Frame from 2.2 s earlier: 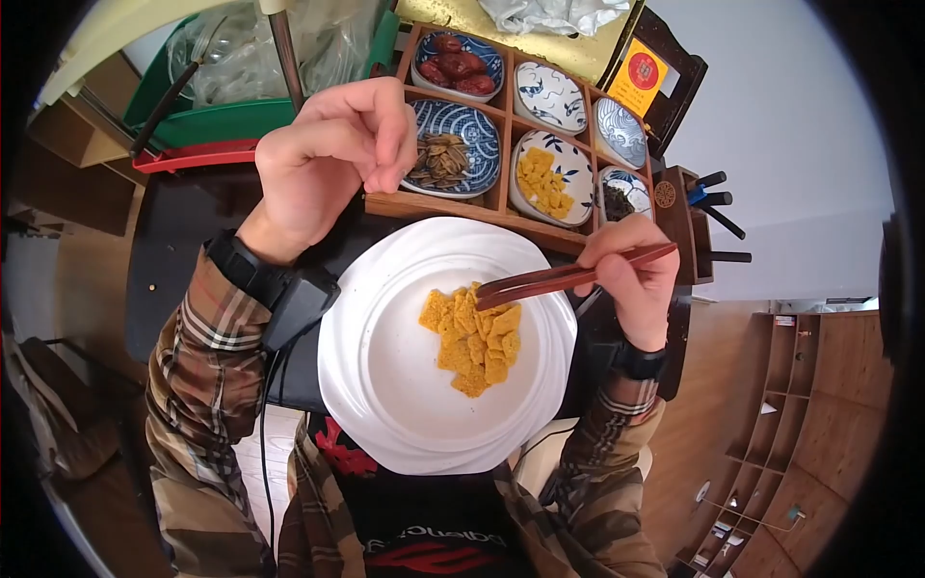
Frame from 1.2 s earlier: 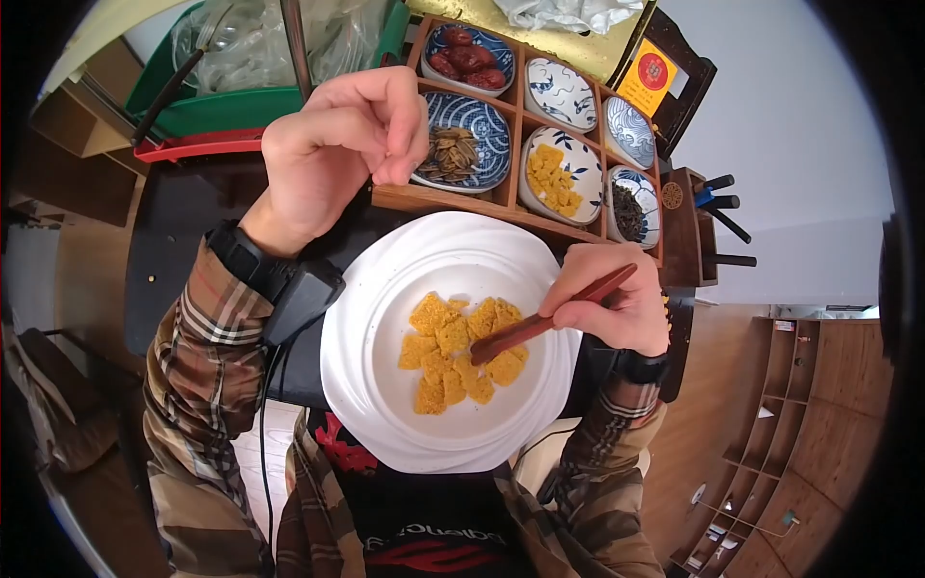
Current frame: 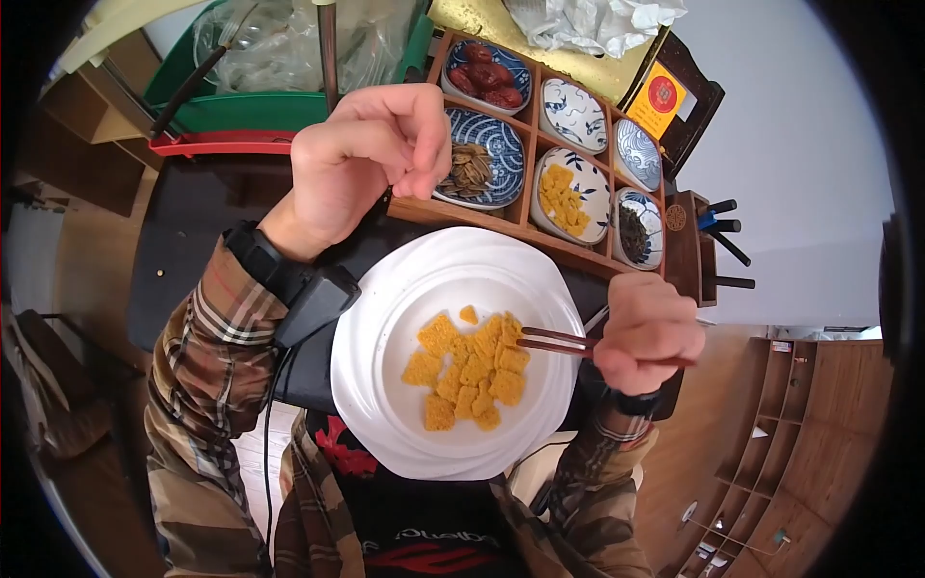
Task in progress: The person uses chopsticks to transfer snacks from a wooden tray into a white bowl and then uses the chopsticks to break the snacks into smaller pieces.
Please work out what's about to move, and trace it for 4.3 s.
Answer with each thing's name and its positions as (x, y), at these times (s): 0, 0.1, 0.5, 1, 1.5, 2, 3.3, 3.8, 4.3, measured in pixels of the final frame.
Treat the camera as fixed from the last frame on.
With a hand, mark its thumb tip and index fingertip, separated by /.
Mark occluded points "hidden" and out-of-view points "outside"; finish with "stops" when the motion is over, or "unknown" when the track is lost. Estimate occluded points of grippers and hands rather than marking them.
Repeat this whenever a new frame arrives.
reddish-brown wooden tongs (chopsticks): (600, 348) (596, 366) (558, 398) (544, 381) (549, 343) (602, 308) (577, 305) (578, 317) (572, 327)
right hand: (581, 362)/(610, 351) (572, 385)/(603, 372) (523, 423)/(557, 422) (516, 396)/(537, 383) (541, 360)/(540, 326) (573, 310)/(582, 301) (574, 286)/(563, 298) (564, 309)/(560, 313) (558, 326)/(553, 330)

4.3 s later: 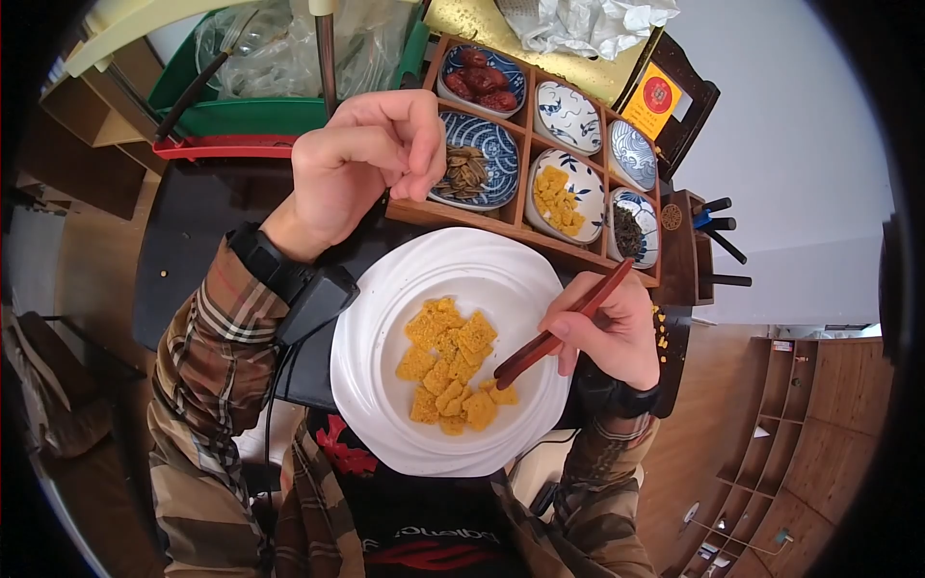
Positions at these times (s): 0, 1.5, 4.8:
reddish-brown wooden tongs (chopsticks): (565, 324) (579, 319) (582, 301)
right hand: (552, 323)/(547, 326) (565, 314)/(565, 305) (563, 293)/(570, 290)

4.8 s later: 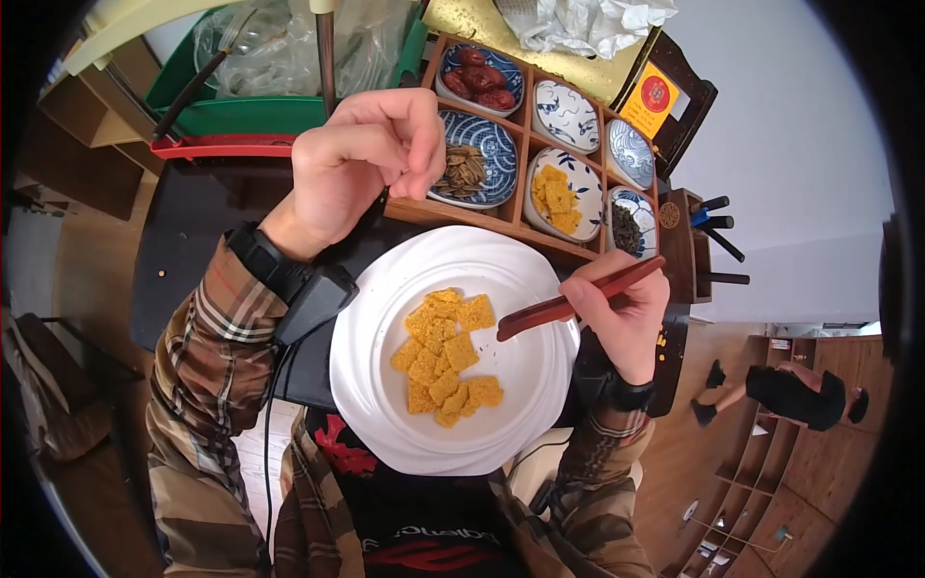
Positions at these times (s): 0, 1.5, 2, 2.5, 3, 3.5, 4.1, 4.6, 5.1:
reddish-brown wooden tongs (chopsticks): (581, 299) (562, 312) (533, 328) (528, 331) (525, 346) (521, 352) (534, 340) (539, 371) (536, 365)
pile of yellow square crackers: (444, 357) (437, 365) (432, 368) (429, 370) (426, 371) (424, 372) (429, 369) (430, 370) (437, 366)
right hand: (562, 291)/(569, 288) (560, 306)/(562, 298) (536, 324)/(534, 309) (531, 341)/(522, 321) (528, 357)/(520, 333) (522, 374)/(514, 342) (532, 346)/(526, 325) (538, 379)/(535, 365) (535, 372)/(535, 361)

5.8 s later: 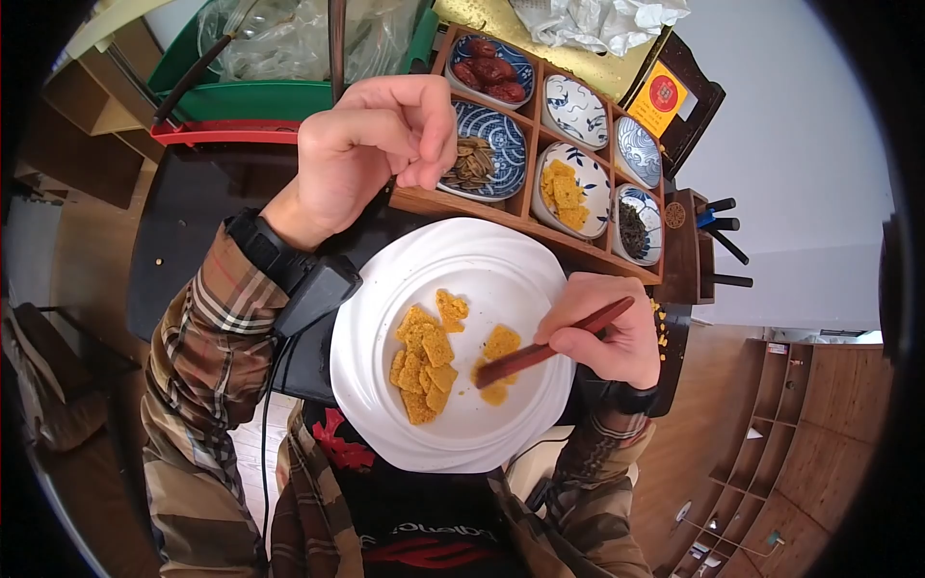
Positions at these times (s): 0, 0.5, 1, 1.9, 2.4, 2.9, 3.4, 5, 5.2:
reddish-brown wooden tongs (chopsticks): (555, 344) (550, 339) (570, 334) (578, 301) (552, 339) (528, 344) (538, 350) (547, 318) (542, 331)
pile of yellow square crackers: (442, 360) (442, 360) (442, 360) (448, 358) (446, 358) (441, 355) (449, 353) (459, 351) (459, 351)
right hand: (548, 344)/(547, 336) (547, 342)/(543, 329) (561, 324)/(557, 325) (583, 298)/(573, 287) (549, 347)/(545, 333) (532, 366)/(522, 340) (534, 372)/(530, 347) (556, 339)/(542, 313) (553, 345)/(538, 325)

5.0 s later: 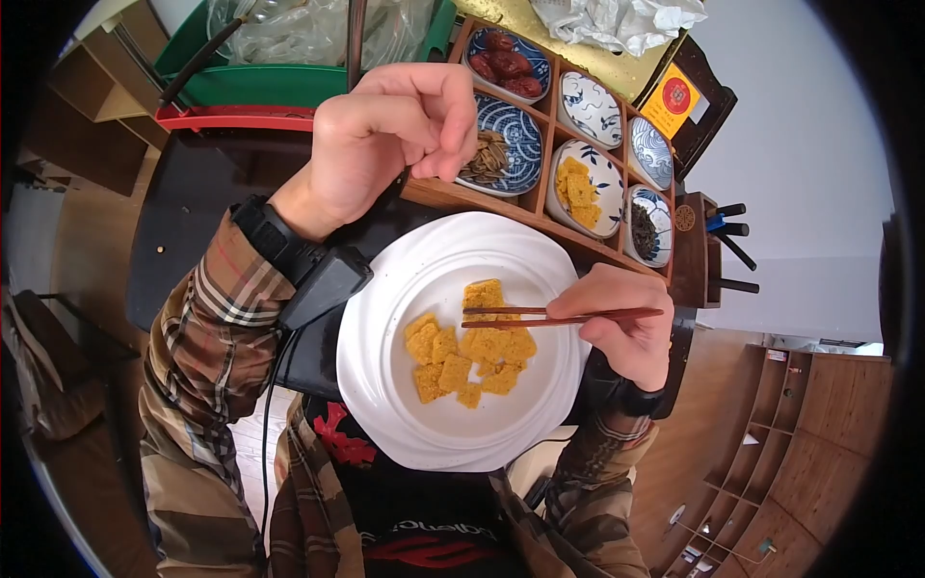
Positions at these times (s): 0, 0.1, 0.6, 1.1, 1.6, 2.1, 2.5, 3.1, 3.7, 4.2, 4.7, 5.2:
reddish-brown wooden tongs (chopsticks): (561, 316) (554, 329) (556, 322) (614, 309) (587, 380) (593, 273) (595, 305) (622, 279) (616, 298) (600, 302) (619, 310) (598, 304)
left hand: (439, 126)/(436, 142) (439, 126)/(436, 143) (437, 127)/(437, 142) (437, 128)/(437, 143) (426, 126)/(434, 143) (435, 131)/(435, 146) (441, 130)/(435, 134) (428, 124)/(428, 130) (428, 121)/(424, 138) (423, 119)/(422, 137) (413, 119)/(432, 141) (433, 119)/(423, 135)
right hand: (568, 337)/(556, 311) (565, 343)/(551, 323) (571, 331)/(555, 320) (632, 275)/(615, 288) (602, 428)/(588, 387) (628, 233)/(608, 247) (620, 269)/(641, 267) (635, 260)/(631, 256) (635, 256)/(620, 277) (617, 264)/(604, 283) (632, 274)/(623, 291) (598, 272)/(599, 288)

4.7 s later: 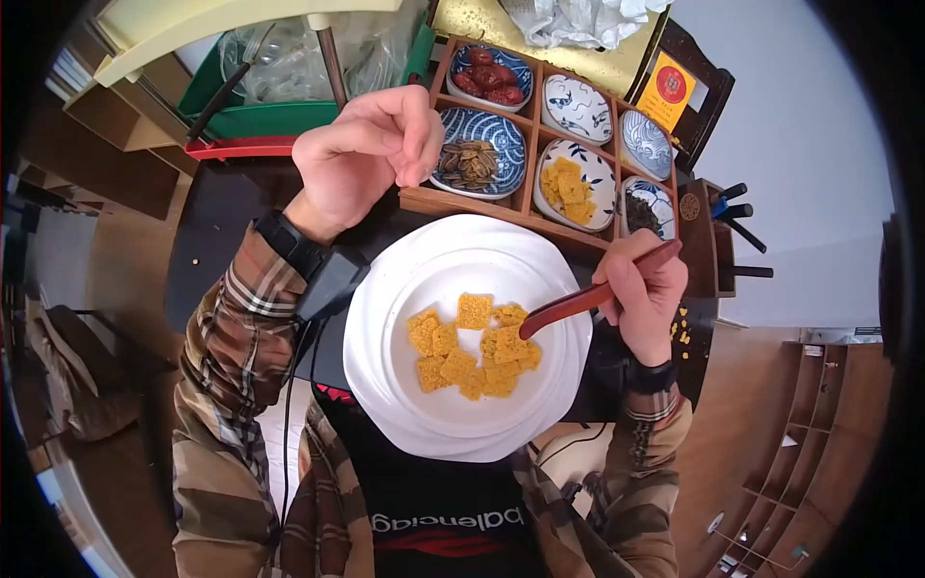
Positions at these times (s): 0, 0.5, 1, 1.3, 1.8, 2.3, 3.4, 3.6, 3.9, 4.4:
reddish-brown wooden tongs (chopsticks): (601, 292) (583, 288) (587, 282) (580, 283) (573, 294) (584, 284) (605, 285) (581, 296) (567, 301) (589, 299)
left hand: (385, 137)/(405, 153) (398, 135)/(396, 149) (386, 135)/(400, 147) (386, 135)/(400, 147) (390, 133)/(404, 146) (388, 132)/(401, 147) (391, 133)/(405, 150) (403, 135)/(403, 147) stops
right hand: (610, 255)/(605, 273) (579, 258)/(585, 274) (592, 254)/(587, 262) (584, 255)/(580, 266) (574, 268)/(569, 279) (598, 245)/(586, 256) (633, 241)/(623, 260) (581, 266)/(581, 278) (571, 271)/(573, 284) (583, 270)/(588, 288)

